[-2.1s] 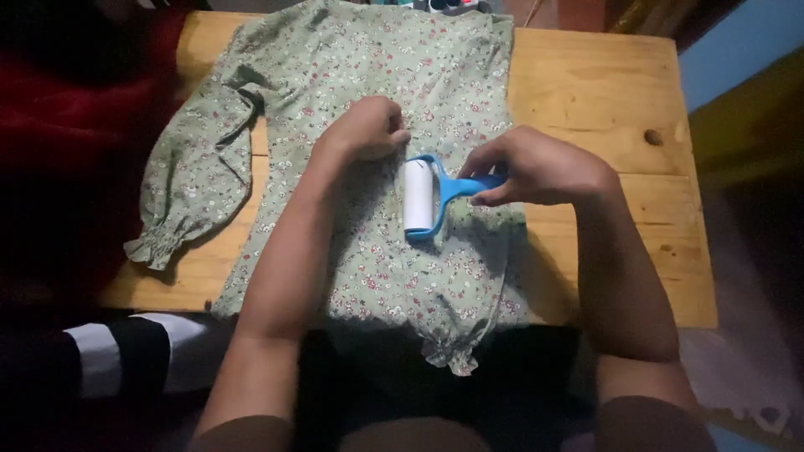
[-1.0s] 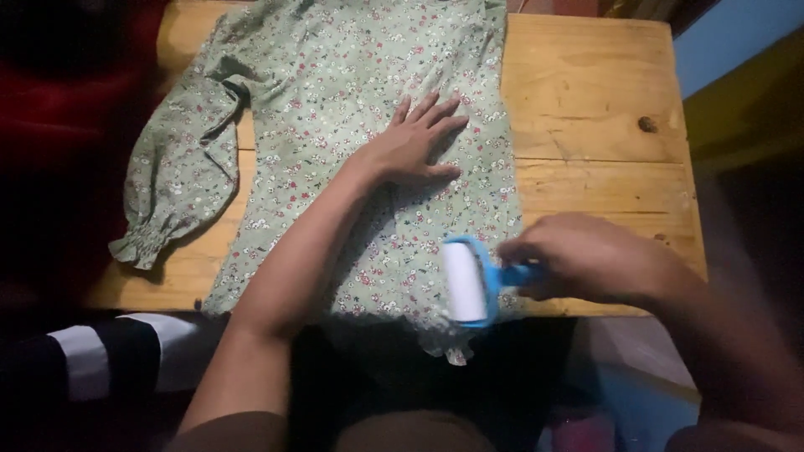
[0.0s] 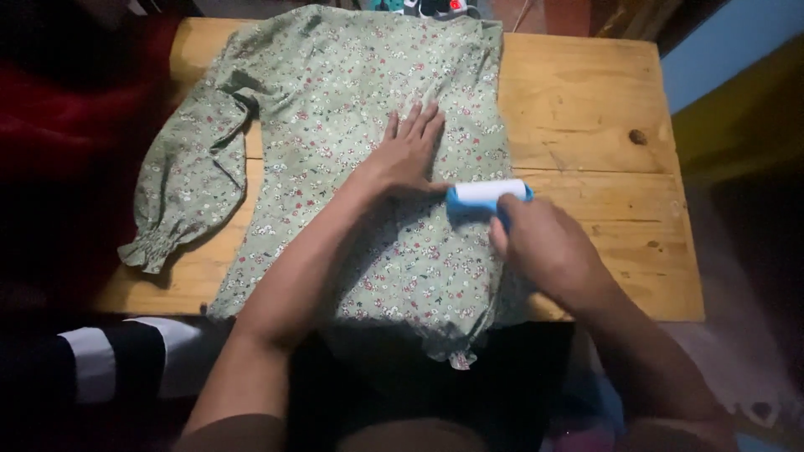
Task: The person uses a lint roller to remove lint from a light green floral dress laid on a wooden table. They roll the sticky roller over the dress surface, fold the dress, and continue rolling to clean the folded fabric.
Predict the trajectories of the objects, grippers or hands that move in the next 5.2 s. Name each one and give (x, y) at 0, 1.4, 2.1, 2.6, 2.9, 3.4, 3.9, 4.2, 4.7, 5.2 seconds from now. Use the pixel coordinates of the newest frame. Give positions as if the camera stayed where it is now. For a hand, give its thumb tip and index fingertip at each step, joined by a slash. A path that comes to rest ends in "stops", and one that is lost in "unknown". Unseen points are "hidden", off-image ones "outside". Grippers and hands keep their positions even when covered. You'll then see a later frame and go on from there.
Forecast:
blue lint roller with white roll: (495, 208) (493, 43) (450, 76) (421, 139) (404, 166) (424, 229) (454, 217) (466, 290) (472, 138) (467, 122)
left hand: (455, 191)/(444, 118) (450, 187)/(481, 163) (393, 143)/(389, 142) (386, 147)/(389, 140) (386, 147)/(386, 133) (389, 149)/(389, 133) (389, 150)/(387, 132) (390, 150)/(387, 132) (440, 172)/(435, 117) (437, 175)/(424, 104)
right hand: (487, 229)/(499, 221) (488, 54)/(500, 56) (448, 91)/(457, 92) (433, 157)/(442, 145) (418, 183)/(419, 178) (434, 253)/(427, 249) (451, 244)/(459, 234) (472, 327)/(475, 315) (480, 154)/(490, 157) (479, 141)/(491, 148)

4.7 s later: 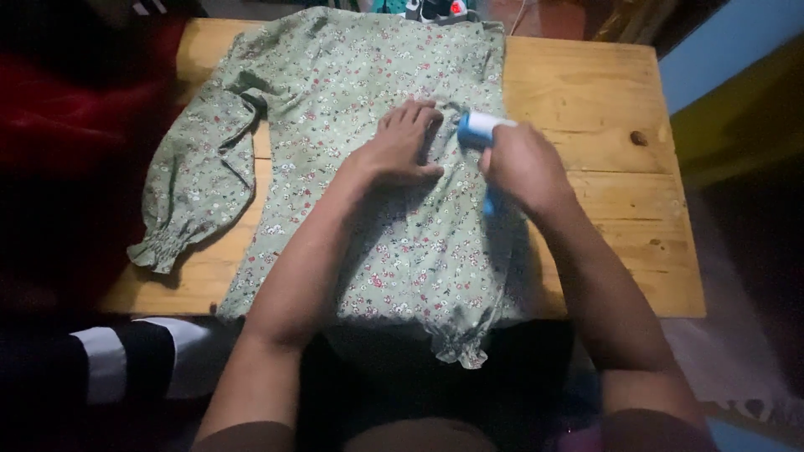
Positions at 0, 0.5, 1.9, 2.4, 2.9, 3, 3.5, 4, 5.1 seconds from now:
blue lint roller with white roll: (484, 137) (477, 122) (578, 70) (565, 73) (573, 82) stops
light green floral dress: (377, 172) (377, 172) (377, 172) (377, 172) (373, 184) (368, 188) (381, 202) (415, 202) (436, 180)
left hand: (446, 171)/(441, 117) (445, 174)/(430, 104) (440, 171)/(438, 117) (320, 86)/(295, 55) (210, 175)/(193, 163) (224, 158)/(214, 148) (327, 124)/(298, 80) (336, 200)/(334, 160) (368, 26)/(365, 29)
right hand: (488, 152)/(497, 156) (486, 140)/(497, 147) (571, 74)/(580, 57) (549, 71)/(560, 52) (400, 148)/(394, 117) (396, 144)/(391, 117) (398, 77)/(407, 96) (559, 31)/(550, 70) (492, 48)/(496, 36)

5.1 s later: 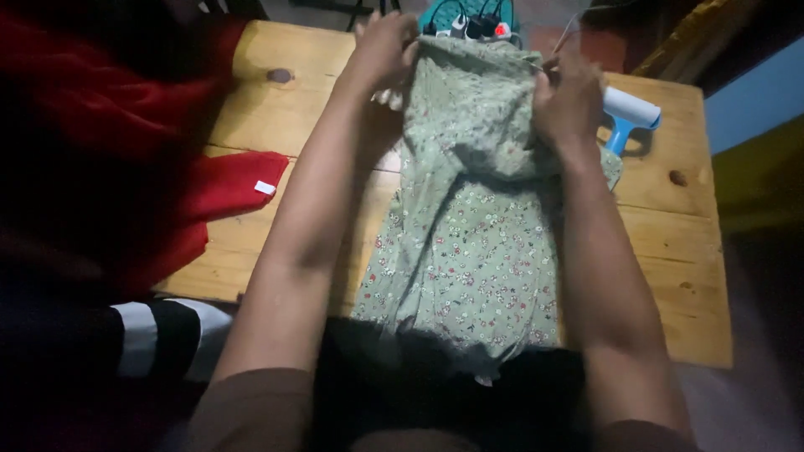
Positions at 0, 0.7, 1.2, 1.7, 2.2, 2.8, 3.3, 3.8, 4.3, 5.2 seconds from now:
left hand: (420, 45)/(417, 47) (430, 59)/(430, 55) (431, 62)/(428, 63) (437, 53)/(435, 49) (414, 26)/(419, 28) (423, 52)/(414, 44) (423, 47)/(410, 31) (408, 15)/(417, 41) (398, 69)/(412, 40) (450, 88)/(433, 48)
right hand: (541, 77)/(547, 67) (418, 330)/(399, 322) (510, 359)/(493, 343) (527, 152)/(530, 147) (604, 64)/(607, 58) (488, 121)/(494, 104) (470, 145)/(477, 121) (424, 197)/(419, 154) (525, 104)/(533, 77) (532, 65)/(534, 68)

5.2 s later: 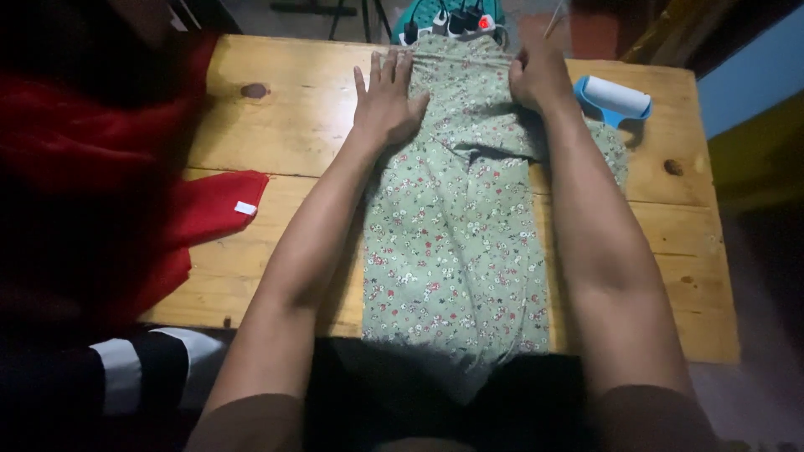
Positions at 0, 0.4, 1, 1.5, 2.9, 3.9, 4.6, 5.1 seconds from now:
blue lint roller with white roll: (613, 107) (613, 107) (613, 107) (613, 107) (688, 90) (495, 114) (479, 77) (439, 93)
left hand: (429, 91)/(409, 51) (427, 86)/(407, 48) (448, 108)/(425, 71) (445, 109)/(427, 74) (487, 176)/(483, 125) (485, 173)/(494, 142) (469, 172)/(469, 163) (476, 175)/(470, 164)
right hand: (513, 60)/(515, 63) (544, 62)/(541, 45) (461, 133)/(477, 109) (495, 129)/(517, 104) (681, 101)/(685, 100) (503, 126)/(504, 114) (477, 104)/(480, 78) (438, 113)/(438, 92)

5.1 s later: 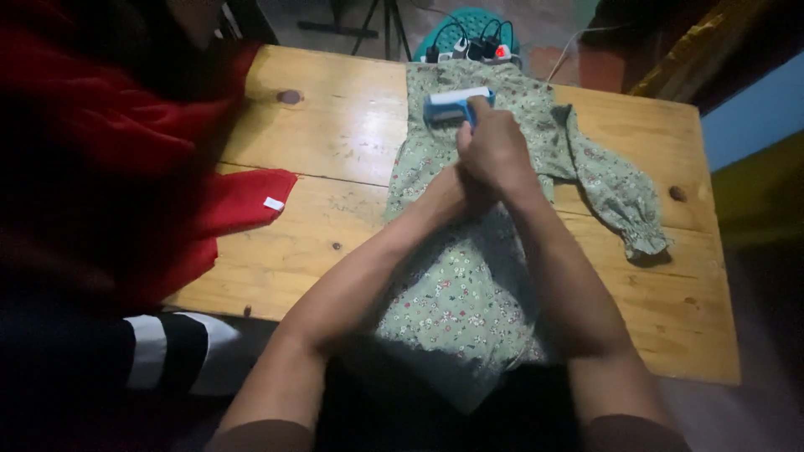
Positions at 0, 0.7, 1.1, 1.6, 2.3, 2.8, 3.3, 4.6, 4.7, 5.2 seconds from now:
blue lint roller with white roll: (465, 110) (443, 81) (476, 134) (476, 167) (434, 207) (450, 256) (433, 302) (450, 298) (477, 280) (484, 227)
left hand: (491, 190)/(485, 180) (477, 188)/(476, 194) (414, 124)/(422, 118) (418, 136)/(421, 109) (426, 143)/(429, 115) (425, 143)/(428, 113) (425, 143)/(428, 114) (422, 136)/(421, 109) (423, 136)/(421, 109) (416, 127)/(403, 115)
right hand: (464, 128)/(464, 109) (441, 101)/(447, 72) (494, 130)/(494, 121) (501, 178)/(489, 161) (459, 220)/(444, 204) (468, 270)/(452, 252) (458, 318)/(444, 311) (469, 305)/(466, 307) (500, 294)/(495, 290) (506, 236)/(497, 227)

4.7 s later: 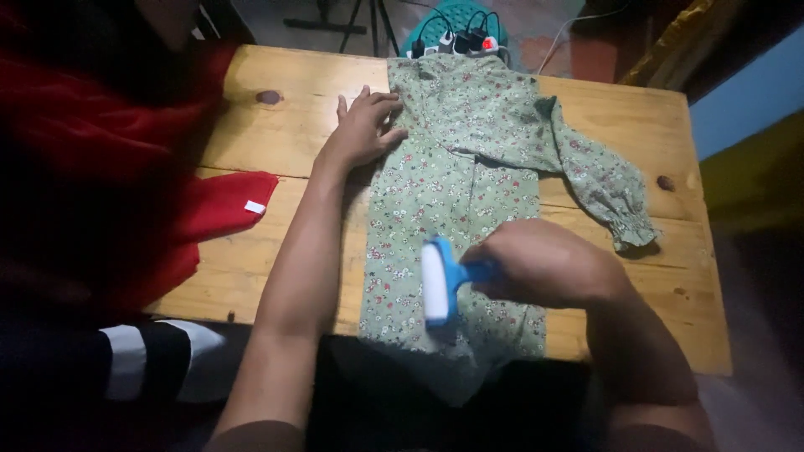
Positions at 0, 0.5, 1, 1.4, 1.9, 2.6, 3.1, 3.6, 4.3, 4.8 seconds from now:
blue lint roller with white roll: (459, 276) (465, 223) (458, 178) (445, 149) (457, 152) (465, 142) (457, 136) (448, 112) (414, 142) (405, 134)
left hand: (407, 132)/(405, 104) (401, 123)/(388, 111) (392, 113)/(389, 111) (389, 109)/(388, 108) (390, 110)/(387, 109) (391, 110)/(386, 100) (400, 117)/(399, 90) (398, 117)/(394, 80) (368, 79)/(378, 69) (366, 78)/(391, 78)
right hand: (483, 290)/(480, 286) (489, 231)/(481, 222) (481, 187)/(473, 179) (463, 167)/(461, 153) (475, 167)/(471, 156) (486, 164)/(480, 130) (464, 163)/(464, 141) (453, 148)/(454, 123) (425, 147)/(428, 154) (410, 145)/(414, 149)

